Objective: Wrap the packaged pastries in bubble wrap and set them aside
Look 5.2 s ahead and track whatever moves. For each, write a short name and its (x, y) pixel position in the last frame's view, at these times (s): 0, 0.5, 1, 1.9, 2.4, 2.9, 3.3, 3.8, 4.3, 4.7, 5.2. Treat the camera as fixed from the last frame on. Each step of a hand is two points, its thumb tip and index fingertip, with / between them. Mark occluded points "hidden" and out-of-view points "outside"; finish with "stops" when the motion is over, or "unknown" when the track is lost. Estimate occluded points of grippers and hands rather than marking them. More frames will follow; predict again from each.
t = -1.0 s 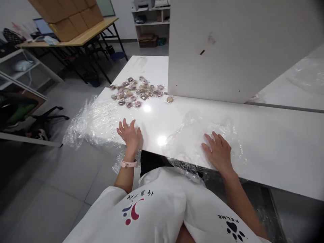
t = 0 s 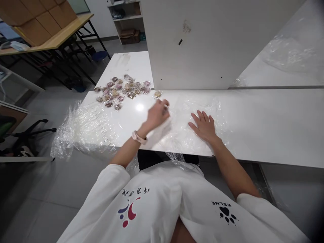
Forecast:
clear bubble wrap sheet: (190, 128) (190, 128) (203, 128) (207, 125) (197, 128) (195, 129) (194, 127) (194, 127) (195, 126) (196, 126) (203, 145)
brown packaged pastry: (166, 107) (183, 132) (183, 132) (190, 129) (186, 135) (187, 131) (187, 129) (187, 127) (192, 121) (190, 121) hidden
pink packaged pastry: (126, 103) (126, 103) (126, 103) (193, 138) (194, 136) (195, 133) (194, 131) (194, 129) hidden hidden hidden
left hand: (165, 114)/(167, 108) (168, 156)/(171, 133) (160, 136)/(162, 137) (183, 135)/(196, 129) (182, 130)/(183, 125) (185, 130)/(183, 129) (184, 135)/(189, 130) (182, 120)/(185, 117) (187, 119)/(192, 120) (196, 122)/(193, 121) (203, 145)/(199, 137)
right hand: (191, 124)/(192, 115) (203, 128)/(203, 119) (201, 149)/(197, 149) (197, 142)/(192, 135) (202, 132)/(200, 132) (201, 134)/(199, 136) (196, 139)/(195, 130) (203, 124)/(201, 123) (197, 132)/(199, 130) (197, 134)/(196, 133) (213, 124)/(200, 128)

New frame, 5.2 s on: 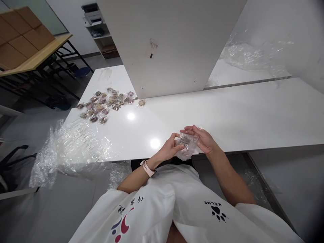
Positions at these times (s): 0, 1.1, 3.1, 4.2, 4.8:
clear bubble wrap sheet: (186, 145) (226, 83) (209, 85) stops
clear bubble wrap sheet: hidden hidden (228, 106) (231, 110) (146, 144)
left hand: (186, 145)/(183, 138) (164, 143)/(163, 134) unknown
right hand: (192, 124)/(182, 130) (215, 87)/(218, 86) (225, 120)/(222, 120) outside/(221, 16) (146, 129)/(138, 118)

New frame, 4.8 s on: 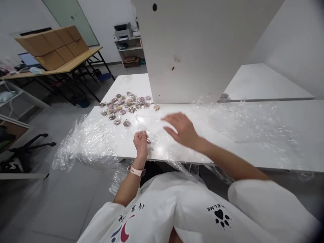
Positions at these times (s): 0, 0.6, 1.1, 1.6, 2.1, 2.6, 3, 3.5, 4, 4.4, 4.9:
clear bubble wrap sheet: (165, 140) (176, 139) (162, 134) (162, 134) (162, 134) (162, 134) (162, 134) (162, 134) (174, 136) (184, 136) (184, 135)
brown packaged pastry: (127, 123) (127, 123) (127, 123) (128, 123) (111, 124) (142, 131) (171, 138) (177, 142) (183, 147) (184, 146) (189, 145)
purple packaged pastry: (117, 122) (117, 122) (117, 122) (117, 122) (117, 122) (117, 122) (117, 122) (117, 122) (117, 122) (117, 122) (177, 145)
left hand: (147, 131)/(144, 133) (155, 142)/(154, 142) (134, 124)/(125, 117) (133, 126)/(130, 122) (111, 117)/(108, 117) (173, 137)/(174, 133) (157, 159)/(159, 145) (149, 158)/(153, 160) (149, 142)/(153, 144) (185, 115)/(191, 113) (170, 146)/(178, 140)
right hand: (165, 127)/(159, 118) (192, 119)/(192, 119) (173, 127)/(174, 122) (173, 128)/(173, 122) (173, 128)/(173, 122) (173, 128)/(172, 122) (182, 156)/(179, 148) (180, 144)/(181, 138) (184, 153)/(181, 144) (195, 153)/(194, 149) (201, 148)/(192, 145)

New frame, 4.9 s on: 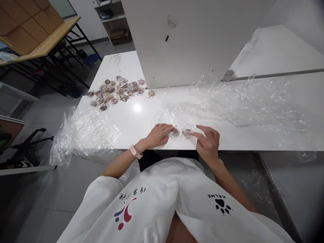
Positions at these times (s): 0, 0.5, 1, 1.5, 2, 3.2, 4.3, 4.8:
clear bubble wrap sheet: (181, 124) (181, 129) (181, 130) (183, 129) (177, 132) (176, 121) (182, 134) (280, 64)
brown packaged pastry: (187, 134) (185, 138) (186, 135) (179, 138) (179, 138) (179, 122) hidden hidden
purple packaged pastry: (175, 132) (174, 135) (173, 132) (167, 137) (166, 137) hidden hidden hidden
left hand: (167, 136)/(175, 129) (171, 130)/(166, 133) (167, 133)/(171, 130) (163, 133)/(162, 135) (162, 134)/(162, 136) (166, 125)/(169, 113) (182, 134)/(184, 128) (159, 136)/(160, 133)
right hand: (200, 137)/(191, 134) (188, 134)/(188, 135) (193, 139)/(189, 135) (189, 121)/(189, 114) (172, 124)/(172, 123) (177, 120)/(177, 120) (184, 137)/(181, 125) (220, 101)/(215, 102)

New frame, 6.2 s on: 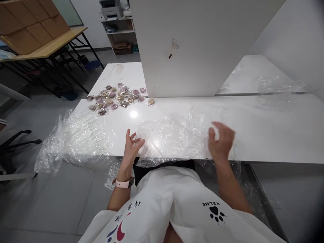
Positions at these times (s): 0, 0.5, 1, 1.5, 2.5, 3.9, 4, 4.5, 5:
clear bubble wrap sheet: (172, 138) (178, 141) (180, 141) (176, 124) (180, 131) (180, 131) (180, 134) (184, 136) (185, 123)
yellow packaged pastry: (151, 102) (151, 102) (151, 102) (151, 102) (148, 100) (180, 134) (180, 134) (180, 134) (186, 131)
clear bubble wrap sheet: (208, 128) (233, 128) (272, 125) stops
left hand: (143, 138)/(128, 128) (146, 139)/(140, 132) (153, 128)/(145, 123) (143, 123)/(138, 109) (151, 107)/(148, 101) (143, 144)/(131, 135) (146, 144)/(141, 140) (153, 137)/(150, 144) (175, 132)/(181, 121)
right hand: (206, 132)/(210, 124) (256, 116)/(252, 111) (200, 121)/(200, 122) (208, 108)/(209, 99) (183, 131)/(179, 123) (185, 163)/(177, 157) (192, 159)/(182, 153) (202, 151)/(198, 150) (192, 133)/(193, 122)

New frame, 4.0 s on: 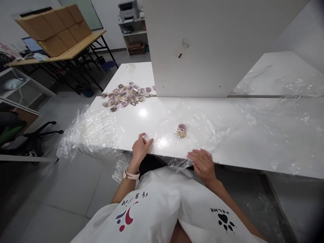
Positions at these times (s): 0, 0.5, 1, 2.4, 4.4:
clear bubble wrap sheet: (185, 134) (188, 135) (190, 124) (189, 127) hidden
yellow packaged pastry: (181, 133) (181, 133) (190, 131) (192, 129) hidden
left hand: (152, 141)/(147, 137) (158, 135)/(154, 141) (181, 132)/(188, 121) (178, 123)/(182, 119) (171, 141)/(173, 135)
right hand: (196, 160)/(186, 154) (207, 153)/(203, 152) (198, 134)/(200, 123) (199, 124)/(199, 122) unknown

